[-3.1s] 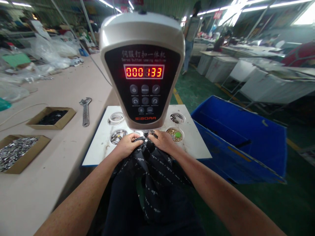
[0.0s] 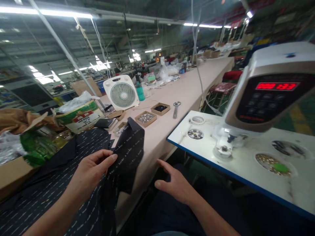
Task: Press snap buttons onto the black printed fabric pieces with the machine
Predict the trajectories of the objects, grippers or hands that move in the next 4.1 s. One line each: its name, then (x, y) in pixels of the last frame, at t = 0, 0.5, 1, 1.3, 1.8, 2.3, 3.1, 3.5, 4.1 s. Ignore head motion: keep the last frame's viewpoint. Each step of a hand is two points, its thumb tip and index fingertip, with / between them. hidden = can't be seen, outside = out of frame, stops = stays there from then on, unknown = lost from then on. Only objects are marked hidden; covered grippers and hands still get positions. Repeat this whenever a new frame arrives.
black printed fabric piece: (112, 176) (185, 197) (204, 214) (208, 209) (201, 170) (215, 195) (212, 205) (201, 203) (192, 184)
left hand: (118, 156)/(116, 158) (169, 149)/(165, 144) (247, 205)/(279, 145) (198, 181)/(217, 160) (193, 146)/(191, 148) (209, 165)/(202, 162) (196, 176)/(196, 179) (196, 186)/(193, 185) (179, 181)/(174, 180)
right hand: (154, 185)/(155, 161) (199, 159)/(192, 153) (200, 172)/(195, 159) (206, 179)/(201, 177) (231, 156)/(223, 154) (225, 172)/(223, 169) (208, 176)/(203, 168) (199, 174)/(192, 165) (182, 167)/(177, 156)

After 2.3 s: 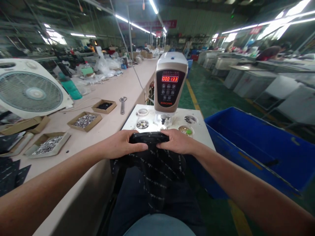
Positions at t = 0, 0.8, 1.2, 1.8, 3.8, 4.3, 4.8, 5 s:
black printed fabric piece: (154, 167) (154, 175) (147, 179) (141, 167) hidden (149, 189) (140, 196) (140, 200)
left hand: (145, 146)/(142, 145) (141, 159)/(142, 162) (141, 167)/(141, 168) (132, 171)/(127, 172) unknown
right hand: (158, 146)/(158, 145) (149, 155)/(146, 150) (143, 157)/(138, 151) (129, 158)/(125, 149) unknown

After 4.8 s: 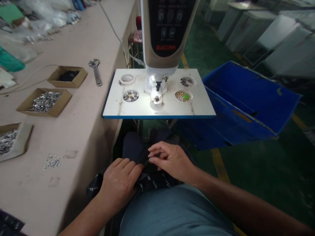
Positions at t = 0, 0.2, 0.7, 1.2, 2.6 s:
left hand: (130, 174)/(142, 169) (133, 177)/(142, 174) (136, 177)/(143, 176) (135, 176)/(143, 175) (151, 180)/(146, 178)
right hand: (150, 161)/(147, 152) (152, 165)/(148, 156) (151, 169)/(143, 158) (150, 171)/(141, 160) (154, 171)/(141, 156)

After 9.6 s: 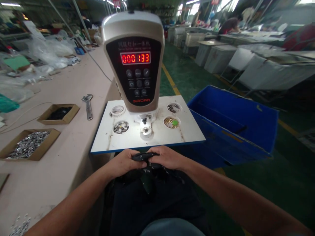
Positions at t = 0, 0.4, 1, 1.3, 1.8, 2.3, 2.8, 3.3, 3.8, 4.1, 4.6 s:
black printed fabric piece: (148, 174) (156, 167) (155, 163) (152, 152) (154, 145) (154, 146) (155, 150) (156, 151) stops
left hand: (146, 166)/(144, 166) (149, 157)/(148, 157) (150, 149)/(146, 152) (148, 135)/(148, 136) (149, 125)/(148, 127) (149, 127)/(148, 127) (148, 126)/(147, 128) (145, 126)/(141, 125) (144, 126)/(144, 126) (145, 127)/(145, 127) (146, 130)/(145, 127)
right hand: (150, 161)/(147, 160) (148, 150)/(153, 155) (150, 148)/(154, 151) (149, 133)/(151, 136) (149, 125)/(150, 128) (148, 126)/(148, 126) (147, 124)/(147, 125) (148, 124)/(148, 123) (151, 125)/(147, 126) stops

